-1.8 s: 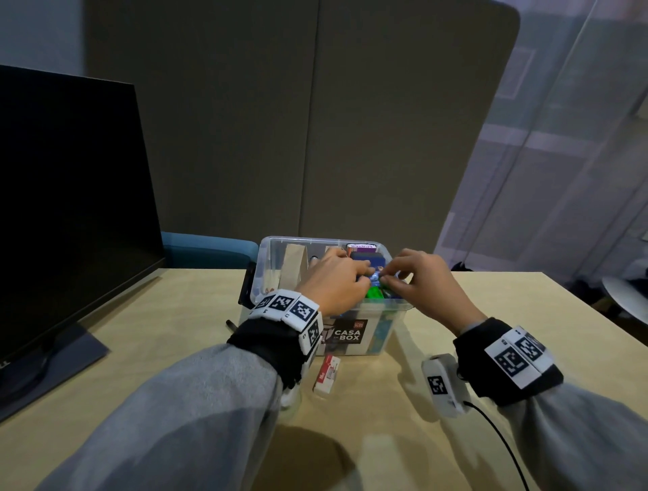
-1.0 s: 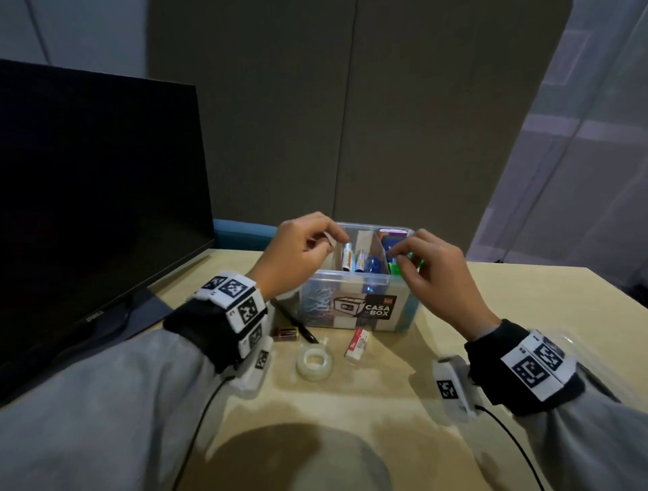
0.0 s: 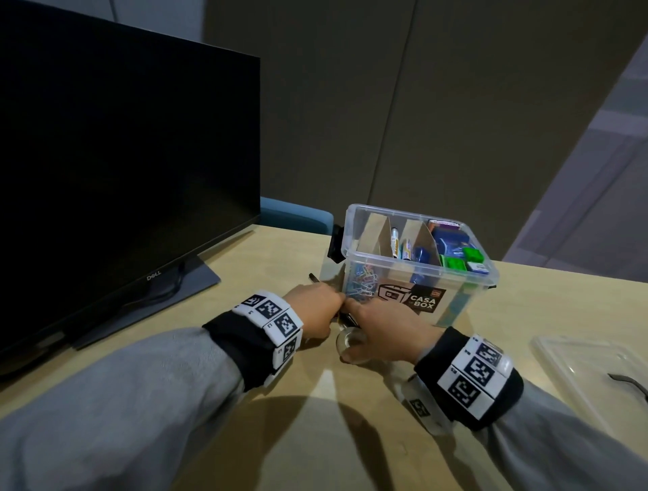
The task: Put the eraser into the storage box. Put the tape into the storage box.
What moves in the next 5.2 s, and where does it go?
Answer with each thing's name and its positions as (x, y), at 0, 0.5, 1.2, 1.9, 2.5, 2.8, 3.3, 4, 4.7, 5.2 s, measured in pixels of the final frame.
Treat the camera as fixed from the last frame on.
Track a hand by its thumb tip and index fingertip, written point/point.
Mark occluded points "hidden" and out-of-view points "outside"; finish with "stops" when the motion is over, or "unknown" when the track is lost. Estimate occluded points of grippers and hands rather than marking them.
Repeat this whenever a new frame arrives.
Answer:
red and white eraser: hidden hidden hidden (428, 238) (396, 247) (397, 245) (404, 245) stops
black pen: (342, 315) (342, 315) (342, 315) (342, 315) (342, 315) (342, 315) (342, 315) (342, 315) (332, 307) (312, 294)
small black and yellow battery pack: hidden hidden hidden (361, 240) (388, 210) (398, 214) (414, 227) hidden hidden hidden
left hand: (328, 321)/(341, 307) (334, 314)/(336, 303) (335, 302)/(346, 289) (365, 249)/(374, 239) (384, 211)/(390, 201) (391, 216)/(395, 202) (404, 223)/(403, 222) (401, 244)/(389, 265) (326, 251)/(360, 229) (320, 254)/(362, 230)
right hand: (340, 348)/(339, 304) (338, 333)/(362, 326) (376, 322)/(381, 315) (420, 256)/(410, 229) (396, 243)/(393, 250) (398, 250)/(392, 243) (415, 216)/(407, 217) (410, 249)/(413, 261) (334, 299)/(337, 299) (333, 326)/(333, 308)

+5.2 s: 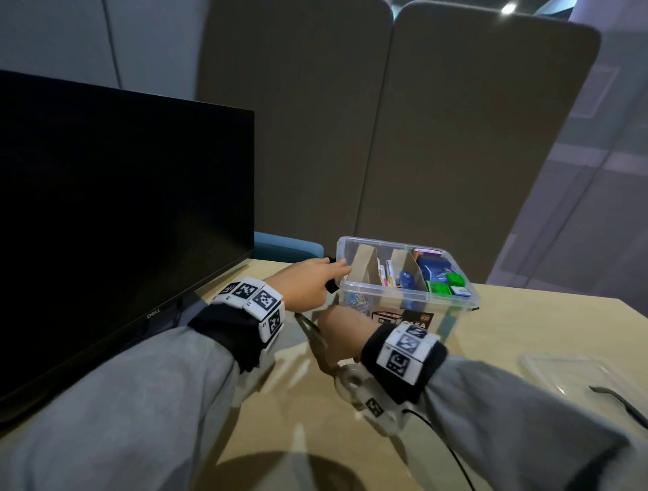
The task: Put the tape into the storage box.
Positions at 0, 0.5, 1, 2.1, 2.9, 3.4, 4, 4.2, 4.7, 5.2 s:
clear tape roll: (347, 383) (347, 383) (347, 383) (350, 381) (385, 270) (391, 252) (387, 267) (386, 273) (382, 289) (382, 289)
clear plastic storage box: (403, 289) (403, 289) (403, 289) (403, 289) (403, 289) (403, 289) (403, 289) (403, 289) (403, 289) (386, 313)
black pen: (310, 325) (377, 277) (402, 258) hidden hidden hidden hidden hidden hidden hidden
left hand: (316, 286)/(354, 262) (315, 266)/(356, 268) (324, 267)/(354, 263) (322, 267)/(354, 267) (348, 259)/(359, 259) (371, 264)/(377, 245) (362, 271)/(358, 255) (361, 268)/(360, 252) (347, 269)/(353, 253) (298, 286)/(296, 265)
right hand: (331, 356)/(330, 337) (426, 284)/(413, 274) (423, 267)/(423, 270) (354, 390)/(339, 351) (381, 290)/(369, 255) (383, 258)/(390, 238) (397, 262)/(394, 267) (394, 255)/(396, 266) (404, 249)/(404, 245) (437, 267)/(447, 290)

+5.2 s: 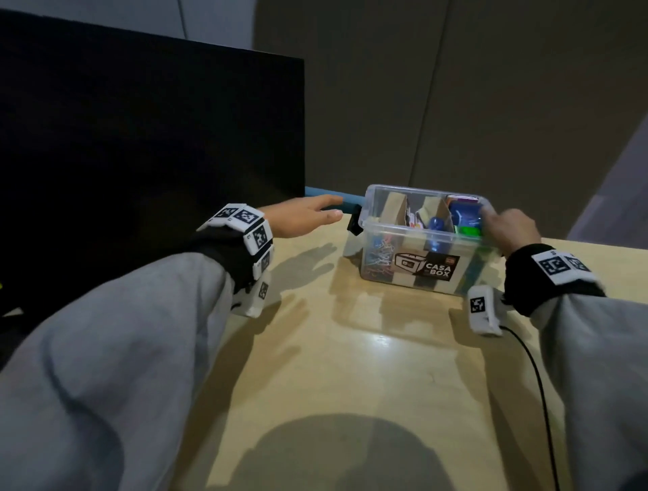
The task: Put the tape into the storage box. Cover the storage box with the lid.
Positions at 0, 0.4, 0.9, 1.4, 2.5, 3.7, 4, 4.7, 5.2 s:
clear plastic storage box: (423, 243) (406, 255) (406, 252) (407, 249) (403, 249) (402, 255) stops
clear lid with black handle: hidden hidden hidden (587, 317) (574, 282) (392, 193) (402, 200) stops
left hand: (341, 214)/(341, 199) (359, 242)/(357, 214) (401, 232)/(377, 244) (405, 229)/(378, 245) (406, 230)/(373, 246) (329, 192)/(333, 196) (343, 198)/(345, 205) (347, 210)/(348, 213) (349, 197)/(347, 204)
right hand: (484, 206)/(495, 231) (464, 212)/(465, 235) (587, 317)/(593, 319) (596, 344)/(594, 333) (544, 283)/(570, 283) (450, 184)/(466, 171) (471, 221)/(476, 232) (474, 213)/(481, 228) (476, 204)/(480, 210)

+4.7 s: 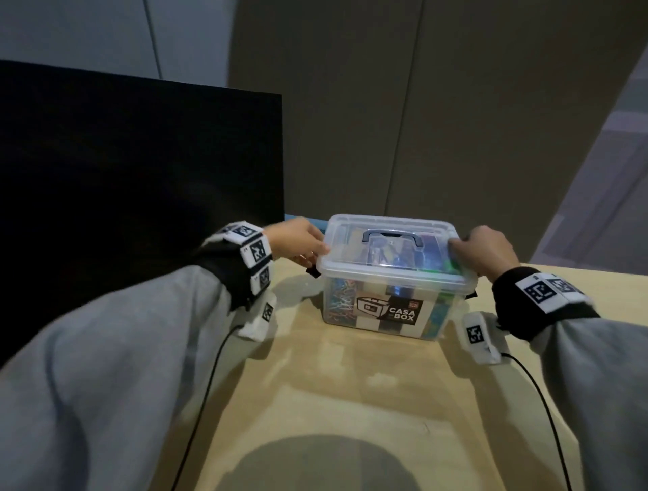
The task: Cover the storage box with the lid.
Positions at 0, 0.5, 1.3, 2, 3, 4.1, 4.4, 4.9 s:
clear lid with black handle: (392, 246) (392, 246) (393, 244) (390, 247) (394, 242) (346, 201) (348, 209) (353, 212)
left hand: (329, 246)/(330, 249) (330, 232)/(328, 239) (332, 217)/(332, 225) (332, 226)/(329, 232) (330, 213)/(326, 227) (287, 195)/(287, 202) (288, 196)/(288, 207) (292, 200)/(295, 209)
right hand: (455, 247)/(463, 261) (456, 237)/(460, 243) (457, 239)/(456, 248) (453, 235)/(454, 246) (455, 235)/(455, 255) (427, 260)/(429, 254) (426, 261)/(427, 250) (424, 264)/(434, 256)

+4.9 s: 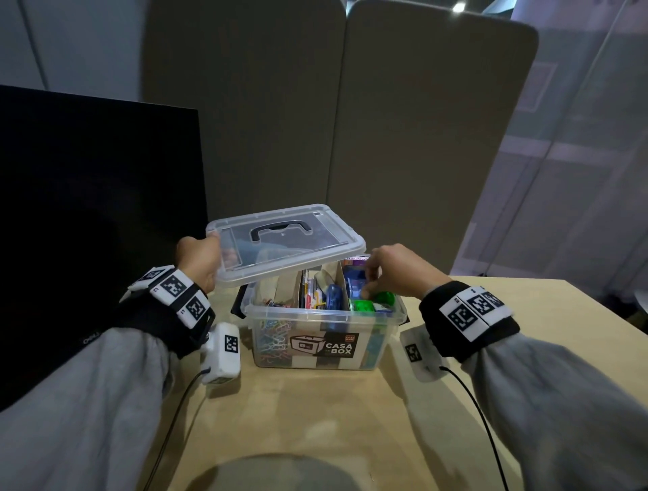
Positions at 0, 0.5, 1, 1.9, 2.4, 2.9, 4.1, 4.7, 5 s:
clear lid with black handle: (285, 240) (281, 241) (284, 245) (287, 249) (320, 260) (324, 278) (323, 276) (317, 274) (317, 273)
left hand: (214, 230)/(219, 239) (209, 229)/(215, 239) (214, 233)/(219, 243) (215, 235)/(225, 245) (253, 236)/(263, 251) (261, 254)/(253, 275) (262, 257)/(261, 233) (398, 330)/(389, 284) (400, 325)/(388, 290)
right hand: (360, 293)/(368, 285) (378, 295)/(374, 285) (376, 290)/(376, 289) (382, 297)/(397, 300) (383, 246)/(384, 254) (383, 264)/(389, 276) (372, 264)/(383, 279) (382, 269)/(391, 277) (382, 284)/(390, 282)

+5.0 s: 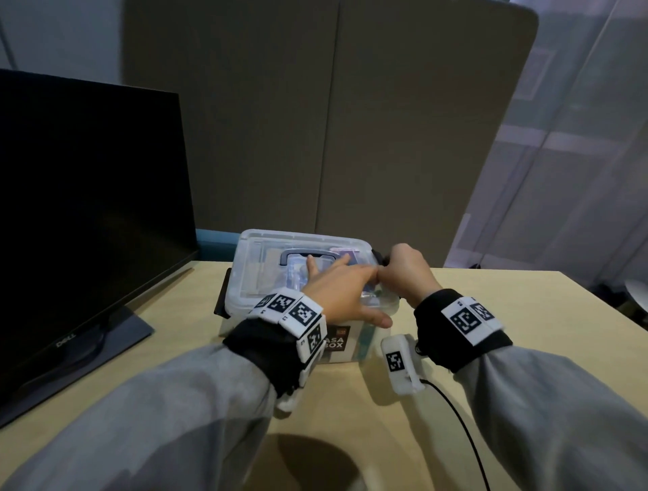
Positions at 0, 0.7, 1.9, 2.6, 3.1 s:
left hand: (393, 322)/(381, 285) (386, 320)/(378, 287) (237, 262)/(242, 232) (234, 256)/(223, 262) (237, 253)/(229, 262)
right hand: (375, 278)/(383, 277) (375, 262)/(376, 263) (372, 268)/(370, 269) (367, 265)/(367, 271) (363, 261)/(366, 267)

